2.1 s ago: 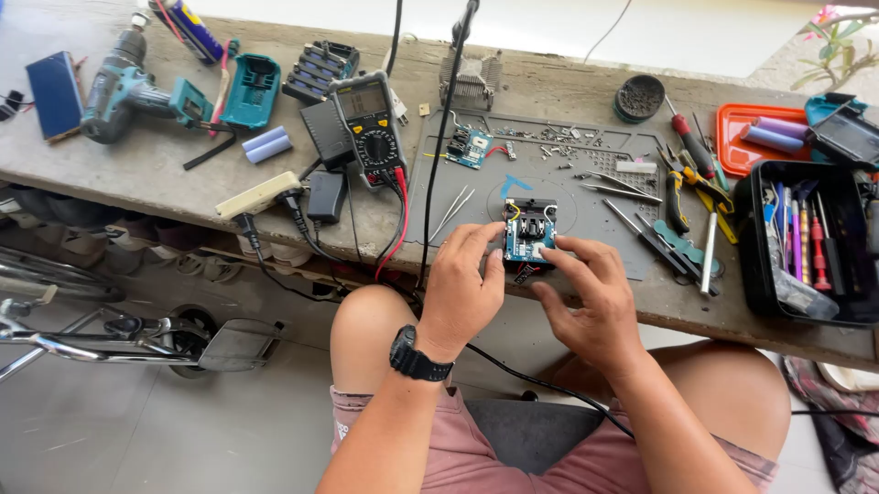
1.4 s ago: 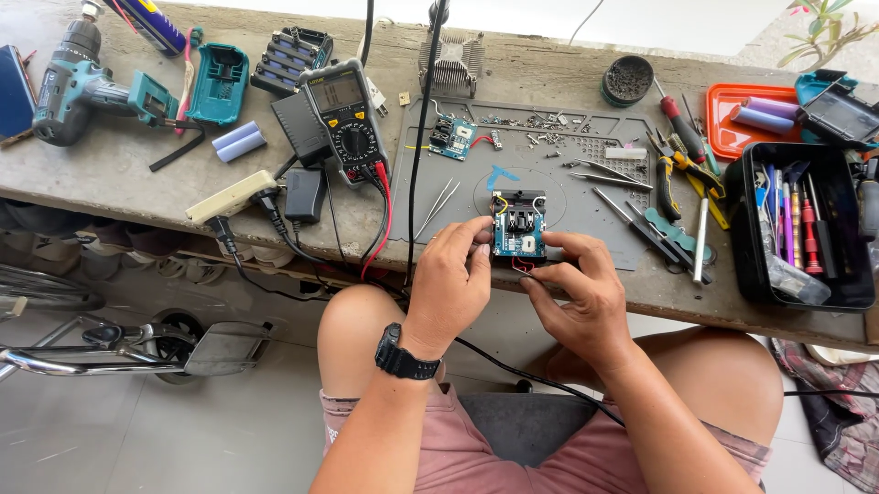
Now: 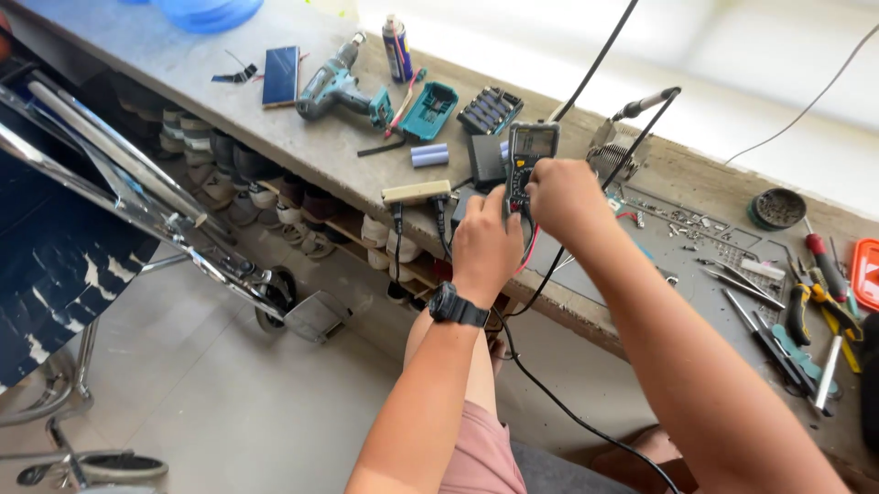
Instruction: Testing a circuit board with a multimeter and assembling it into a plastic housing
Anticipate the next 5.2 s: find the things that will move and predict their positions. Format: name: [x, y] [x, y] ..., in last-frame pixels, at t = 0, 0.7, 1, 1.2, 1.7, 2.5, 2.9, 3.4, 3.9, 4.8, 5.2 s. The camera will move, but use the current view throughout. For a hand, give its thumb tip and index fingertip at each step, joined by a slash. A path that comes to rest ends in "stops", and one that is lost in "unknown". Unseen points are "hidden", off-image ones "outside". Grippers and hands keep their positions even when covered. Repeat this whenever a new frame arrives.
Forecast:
red test probe with lead: hidden hidden hidden hidden hidden hidden hidden hidden [641, 491] [656, 411] [624, 344]
black test probe with lead: hidden hidden hidden hidden hidden hidden hidden hidden [622, 402] [701, 357] [715, 326]
left hand: [512, 217]/[501, 189] [529, 212]/[505, 183] [530, 211]/[514, 194] [528, 214]/[507, 187] [536, 184]/[521, 184] [484, 256]/[485, 260] [500, 292]/[492, 298] [571, 392]/[568, 374] [513, 292]/[534, 209] [642, 370]/[677, 353] [641, 360]/[658, 349]
right hand: [532, 186]/[536, 189] [532, 186]/[533, 179] [541, 191]/[530, 193] [548, 186]/[534, 188] [571, 226]/[563, 206] [545, 312]/[534, 301] [533, 346]/[525, 334] [560, 333]/[548, 340] [604, 410]/[587, 425] [683, 350]/[655, 342] [709, 326]/[686, 288]

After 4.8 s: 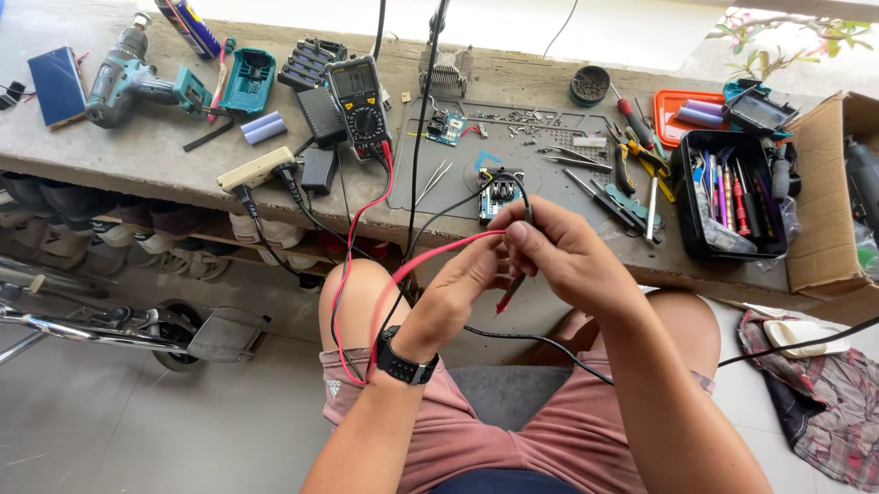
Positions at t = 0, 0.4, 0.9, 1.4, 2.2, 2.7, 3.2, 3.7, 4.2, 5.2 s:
red test probe with lead: [512, 288] [478, 241] [456, 150] [474, 169] [510, 168] [559, 176] [554, 171] [554, 169] [546, 169] [545, 171]
black test probe with lead: [529, 226] [524, 193] [560, 148] [553, 168] [491, 164] [460, 162] [468, 157] [475, 157] [476, 159] [480, 163]
left hand: [494, 258]/[522, 233] [497, 250]/[505, 235] [461, 149]/[469, 136] [482, 178]/[487, 159] [510, 168]/[507, 165] [475, 168]/[482, 167] [484, 169]/[490, 163] [488, 170]/[495, 166] stops
right hand: [512, 226]/[492, 229] [519, 195]/[492, 168] [563, 138]/[545, 130] [546, 171]/[542, 153] [531, 168]/[521, 165] [540, 177]/[544, 174] [531, 179]/[534, 175] [529, 179]/[531, 176] [522, 177]/[524, 174] [521, 177]/[525, 175]

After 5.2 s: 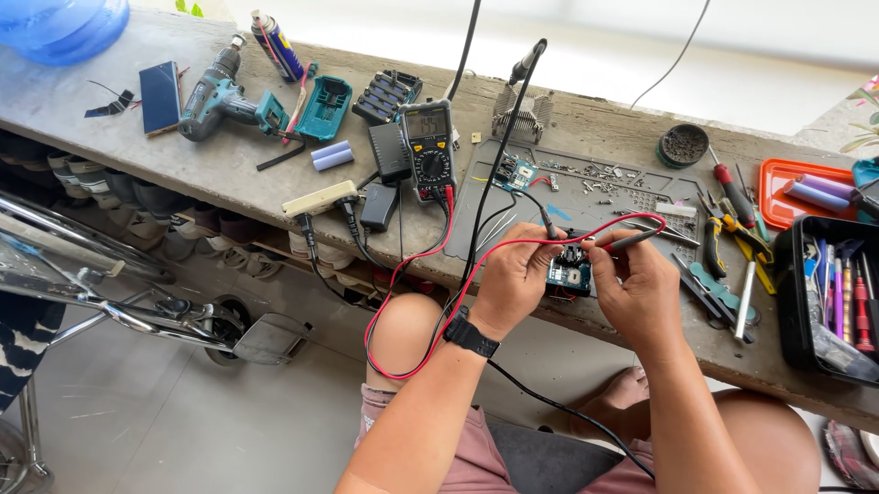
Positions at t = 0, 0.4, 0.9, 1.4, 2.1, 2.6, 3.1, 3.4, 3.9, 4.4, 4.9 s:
red test probe with lead: [622, 243] [623, 242] [623, 242] [655, 250] [290, 391] [310, 426] hidden hidden hidden hidden hidden
black test probe with lead: [549, 225] [548, 226] [548, 225] [518, 223] [274, 371] [294, 411] hidden hidden hidden hidden hidden
left hand: [559, 242]/[566, 236] [559, 241]/[566, 237] [559, 240]/[566, 237] [541, 243]/[548, 244] [283, 359]/[301, 361] [310, 409]/[300, 408] [344, 385]/[341, 371] [348, 333]/[353, 320] [494, 330]/[503, 328] [536, 420]/[551, 406] [330, 239]/[337, 230]
right hand: [593, 245]/[598, 244] [595, 246]/[599, 243] [596, 246]/[601, 243] [629, 240]/[631, 239] [468, 371]/[455, 354] [477, 380]/[466, 364] [484, 358]/[475, 345] [519, 325]/[513, 312] [586, 283]/[569, 282] [666, 336]/[653, 329] [442, 303]/[433, 300]

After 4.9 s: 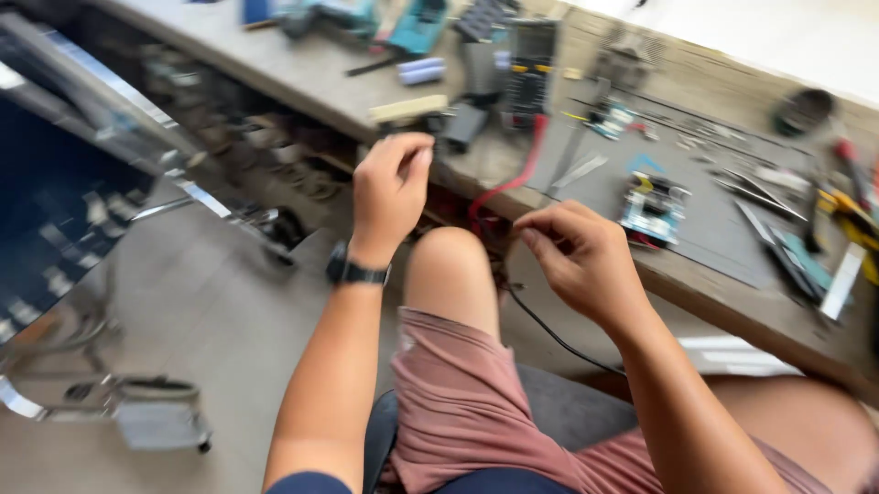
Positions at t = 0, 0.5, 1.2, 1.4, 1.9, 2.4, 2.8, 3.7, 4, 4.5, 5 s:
black power plug with cord: [436, 128] [437, 128] [438, 125] [424, 151] outside [574, 265] [538, 278] hidden hidden hidden hidden
left hand: [423, 151]/[432, 143] [421, 114]/[422, 100] [421, 106]/[420, 97] [420, 107]/[420, 97] [501, 163]/[515, 158] [567, 341]/[565, 314] [545, 358]/[541, 344] [373, 116]/[372, 95] [389, 121]/[389, 111] stops
right hand: [525, 231]/[518, 226] [437, 176]/[460, 172] [441, 143]/[456, 142] [431, 174]/[455, 176] outside/[871, 352] [567, 293]/[578, 277] [563, 317]/[564, 291] [403, 165]/[414, 165] [388, 150]/[411, 146] [394, 146]/[410, 144] [396, 145]/[411, 143]

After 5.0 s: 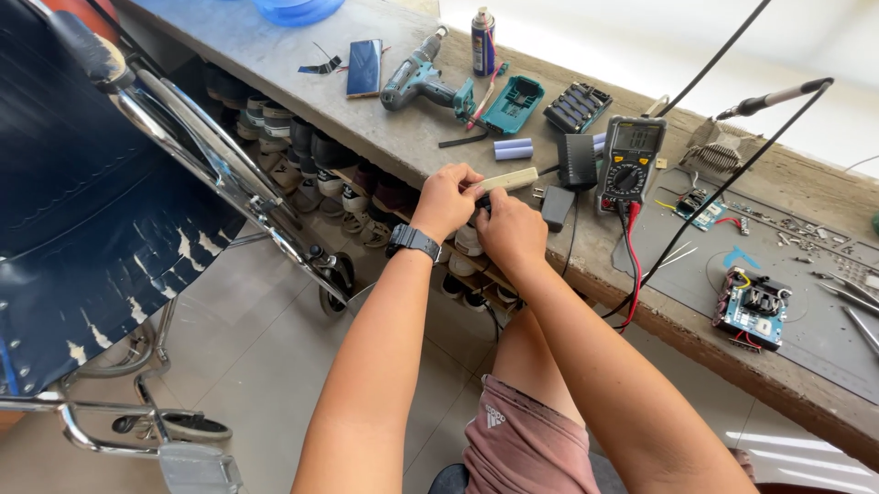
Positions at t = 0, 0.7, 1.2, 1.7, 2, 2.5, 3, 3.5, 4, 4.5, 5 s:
small black wall adapter: [556, 207] [556, 207] [556, 207] [556, 207] [556, 207] [556, 207] [549, 203] [437, 149] [578, 243] [448, 156] [451, 157]
left hand: [480, 189]/[480, 182] [479, 188]/[480, 180] [478, 186]/[480, 178] [470, 184]/[476, 174] [473, 183]/[478, 172] [477, 204]/[462, 184] [555, 222]/[533, 205] [428, 173]/[428, 162] [557, 269]/[553, 233] [444, 178]/[428, 161] [453, 175]/[435, 145]
right hand: [483, 214]/[497, 213] [482, 213]/[497, 214] [497, 261]/[511, 263] [577, 321]/[580, 326] [525, 283]/[525, 286] [513, 280]/[517, 280] [555, 293]/[556, 288] [587, 294]/[584, 291] [603, 285]/[605, 270] [584, 284]/[590, 273] [557, 172]/[557, 150]

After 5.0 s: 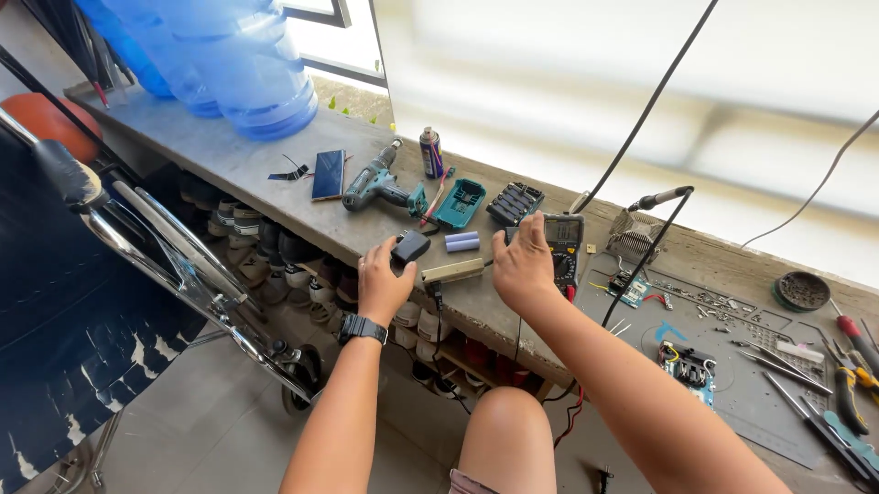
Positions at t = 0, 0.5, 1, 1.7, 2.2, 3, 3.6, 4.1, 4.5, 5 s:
large black charger with thin cable: [515, 239] [487, 257] [490, 281] [485, 280] [482, 269] stops
thin black cable with barrel connector: hidden hidden hidden hidden [525, 321] [553, 392] [576, 410] [719, 461] outside [744, 416]
left hand: [413, 264]/[395, 238] [459, 271]/[462, 257] [459, 259]/[465, 252] [462, 262]/[467, 260] [449, 256]/[458, 245] [553, 377]/[552, 391] [536, 365]/[542, 365] [523, 383]/[528, 392] [592, 424]/[576, 427] [647, 402]/[682, 324]
right hand: [504, 258]/[503, 239] [485, 283]/[492, 231] [499, 288]/[485, 267] [495, 283]/[472, 264] [531, 346]/[542, 307] [554, 428]/[558, 394] [596, 460]/[591, 447] outside [858, 472]/[847, 457] [742, 427]/[738, 415]

